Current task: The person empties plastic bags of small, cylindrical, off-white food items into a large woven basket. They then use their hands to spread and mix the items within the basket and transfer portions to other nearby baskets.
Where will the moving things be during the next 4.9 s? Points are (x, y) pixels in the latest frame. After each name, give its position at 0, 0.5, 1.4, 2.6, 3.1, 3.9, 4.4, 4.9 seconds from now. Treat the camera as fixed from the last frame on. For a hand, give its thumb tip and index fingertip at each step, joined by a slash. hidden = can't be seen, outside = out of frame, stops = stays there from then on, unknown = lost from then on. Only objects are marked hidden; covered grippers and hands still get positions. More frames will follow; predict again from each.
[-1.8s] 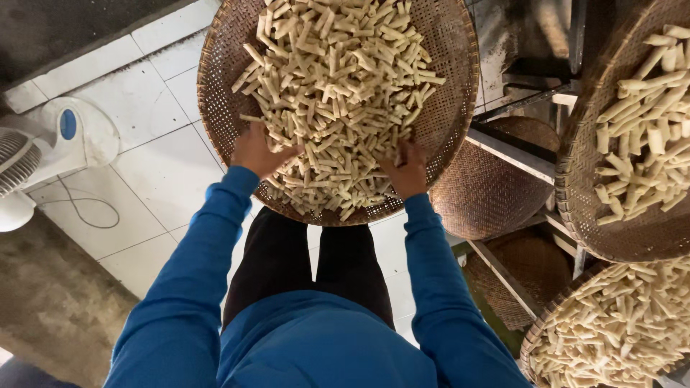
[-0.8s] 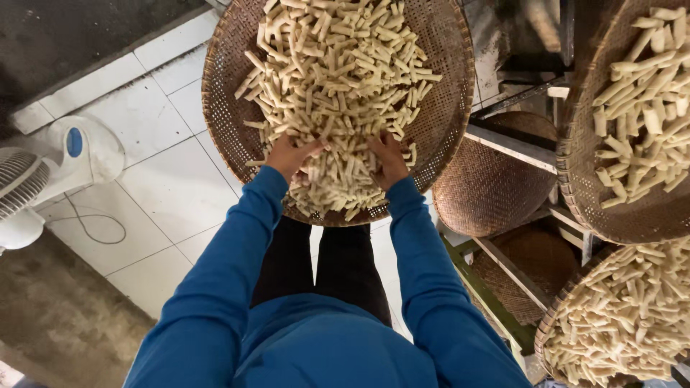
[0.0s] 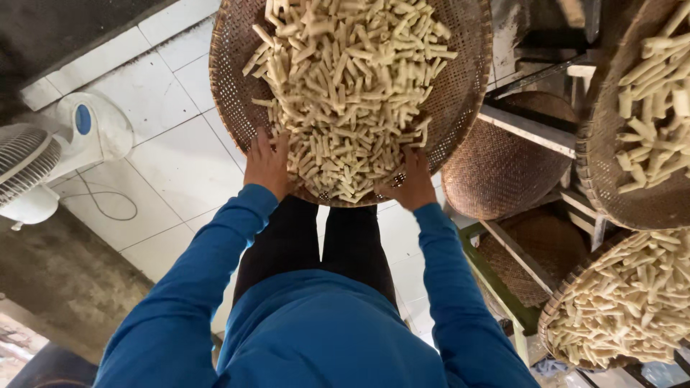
pile of off-white food sticks: (347, 86) (343, 63) (350, 81) (336, 63) (338, 68) (334, 76) (354, 69) (354, 69)
pile of off-white food sticks: (627, 300) (627, 300) (627, 300) (627, 300) (627, 300) (627, 300) (627, 300) (677, 310)
left hand: (297, 180)/(285, 127) (327, 157)/(308, 123) (328, 178)/(293, 132) (350, 146)/(330, 105) (297, 99)/(273, 76) (291, 166)/(275, 138) (239, 196)/(232, 173) (476, 269)/(488, 260)
right hand: (372, 186)/(405, 138) (359, 161)/(390, 139) (368, 136)/(364, 141) (381, 117)/(372, 110) (307, 89)/(329, 57) (367, 132)/(376, 96) (456, 278)/(472, 264) (575, 320)/(625, 323)

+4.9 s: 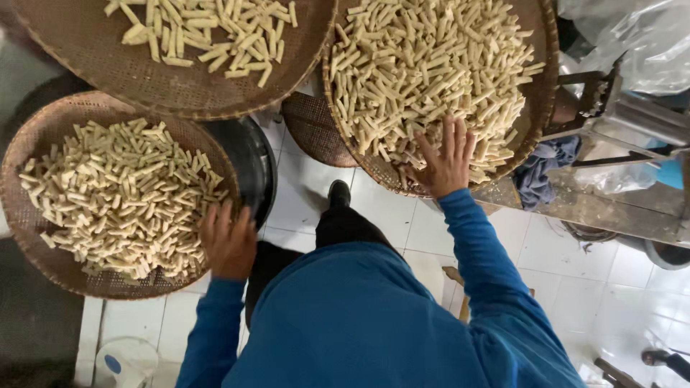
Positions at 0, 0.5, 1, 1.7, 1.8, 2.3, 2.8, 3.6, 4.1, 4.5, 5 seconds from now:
pile of off-white food sticks: (429, 81) (442, 81) (437, 60) (441, 60) (445, 60) (452, 62) (453, 66) (448, 64) (444, 56) (443, 61) (451, 51)
left hand: (247, 226)/(242, 213) (255, 117)/(277, 101) (244, 109)/(252, 98) (433, 69)/(434, 62) (430, 78)/(440, 65) (452, 77)/(463, 34) (458, 92)/(477, 53) (450, 88)/(463, 47) (433, 21)/outside (445, 8)/outside (474, 29)/(476, 7)
right hand: (403, 165)/(418, 130) (410, 102)/(415, 71) (388, 107)/(379, 70) (449, 79)/(473, 78) (465, 71)/(481, 64) (493, 74)/(496, 53) (476, 90)/(509, 67) (467, 77)/(489, 56) (479, 39)/(491, 20) (443, 28)/(463, 0) (469, 42)/(490, 11)

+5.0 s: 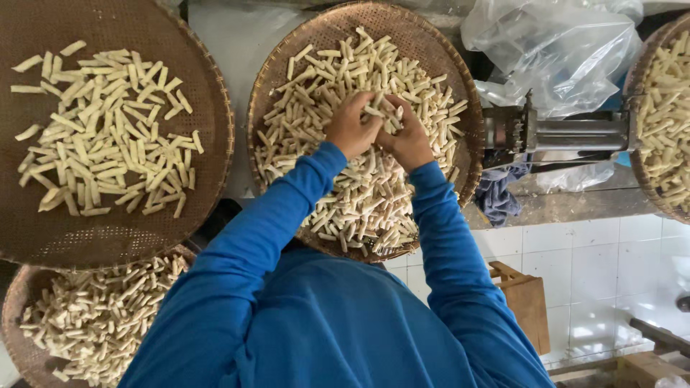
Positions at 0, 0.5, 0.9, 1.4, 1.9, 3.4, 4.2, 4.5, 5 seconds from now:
pile of off-white food sticks: (361, 140) (332, 147) (332, 147) (332, 147) (353, 140) (334, 149) (335, 141) (335, 141) (354, 142)
small pile of off-white food sticks: (108, 131) (108, 131) (108, 131) (108, 131) (108, 131) (108, 131) (110, 130) (125, 128) (104, 125)
left hand: (376, 117)/(372, 96) (236, 125)/(226, 107) (65, 125)/(43, 105) (152, 143)/(120, 122) (329, 160)/(315, 101) (294, 137)/(259, 83) (117, 129)/(100, 114) (87, 120)/(71, 98) (305, 218)/(314, 163)
right hand: (372, 135)/(384, 100) (244, 143)/(240, 98) (46, 109)/(27, 62) (320, 113)/(328, 86) (359, 61)/(377, 36) (279, 116)/(283, 84) (230, 125)/(227, 94) (363, 167)/(373, 147) (365, 216)/(403, 173)

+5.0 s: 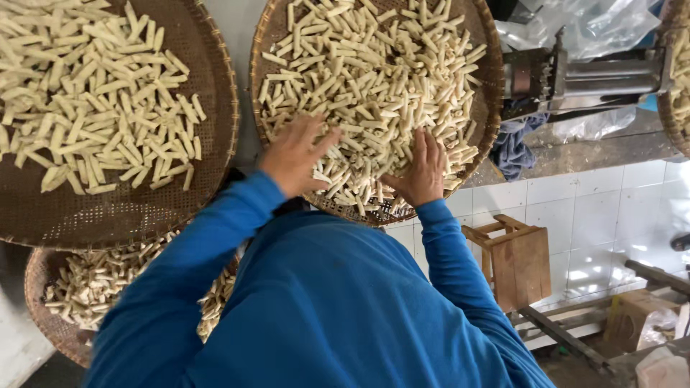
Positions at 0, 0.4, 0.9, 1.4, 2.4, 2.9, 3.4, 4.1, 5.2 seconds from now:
pile of off-white food sticks: (372, 99) (380, 100) (391, 108) (388, 105) (385, 93) (387, 94) (365, 103) (306, 107) (391, 104)
small pile of off-white food sticks: (95, 99) (95, 99) (95, 99) (95, 99) (95, 99) (95, 99) (95, 99) (93, 111) (223, 116)
left hand: (323, 184)/(330, 124) (365, 151)/(383, 87) (401, 117)/(402, 72) (379, 108)/(383, 71) (370, 123)/(363, 80) (369, 152)/(365, 98) (380, 135)/(368, 71) (34, 105)/outside (322, 140)/(322, 102)
right hand: (383, 179)/(423, 131) (388, 154)/(424, 100) (422, 113)/(452, 79) (431, 101)/(434, 88) (387, 81)/(417, 51) (374, 127)/(398, 91) (367, 109)/(378, 77) (125, 56)/(106, 12) (377, 153)/(400, 110)

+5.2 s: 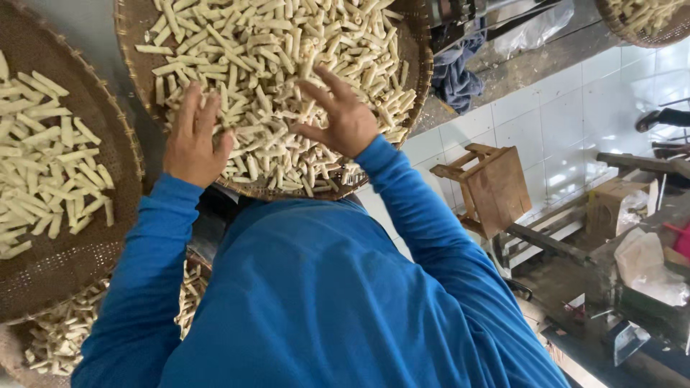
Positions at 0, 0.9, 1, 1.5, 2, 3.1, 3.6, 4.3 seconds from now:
pile of off-white food sticks: (280, 81) (288, 78) (287, 84) (279, 88) (277, 86) (336, 78) (333, 86) (320, 78)
left hand: (235, 135)/(217, 92) (307, 136)/(310, 74) (305, 126)/(305, 63) (314, 125)/(311, 69) (302, 98)/(301, 81) (313, 123)/(311, 96) (309, 138)/(313, 114) (278, 167)/(282, 106)
right hand: (300, 132)/(310, 79) (315, 122)/(323, 77) (320, 101)/(324, 67) (323, 76)/(324, 72) (315, 94)/(320, 81) (318, 116)/(319, 86) (321, 122)/(325, 92) (319, 177)/(336, 114)

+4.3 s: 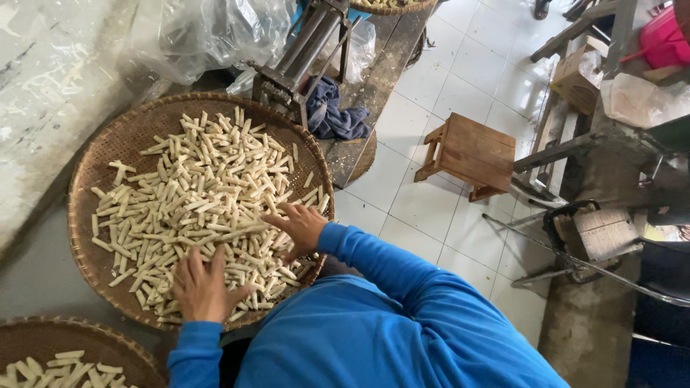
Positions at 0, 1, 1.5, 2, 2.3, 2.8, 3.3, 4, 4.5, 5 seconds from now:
left hand: (249, 285)/(217, 244) (245, 273)/(218, 239) (247, 262)/(228, 224) (230, 248)/(202, 215) (224, 249)/(209, 219) (224, 247)/(213, 225) (241, 276)/(200, 240) (250, 264)/(201, 231) (248, 253)/(210, 219) (218, 252)/(205, 233)
right hand: (284, 267)/(258, 217) (263, 256)/(259, 211) (259, 249)/(258, 212) (236, 239)/(229, 211) (232, 247)/(222, 209) (251, 238)/(226, 222) (251, 252)/(253, 208) (236, 255)/(251, 211) (238, 242)/(237, 211) (226, 234)/(233, 230)

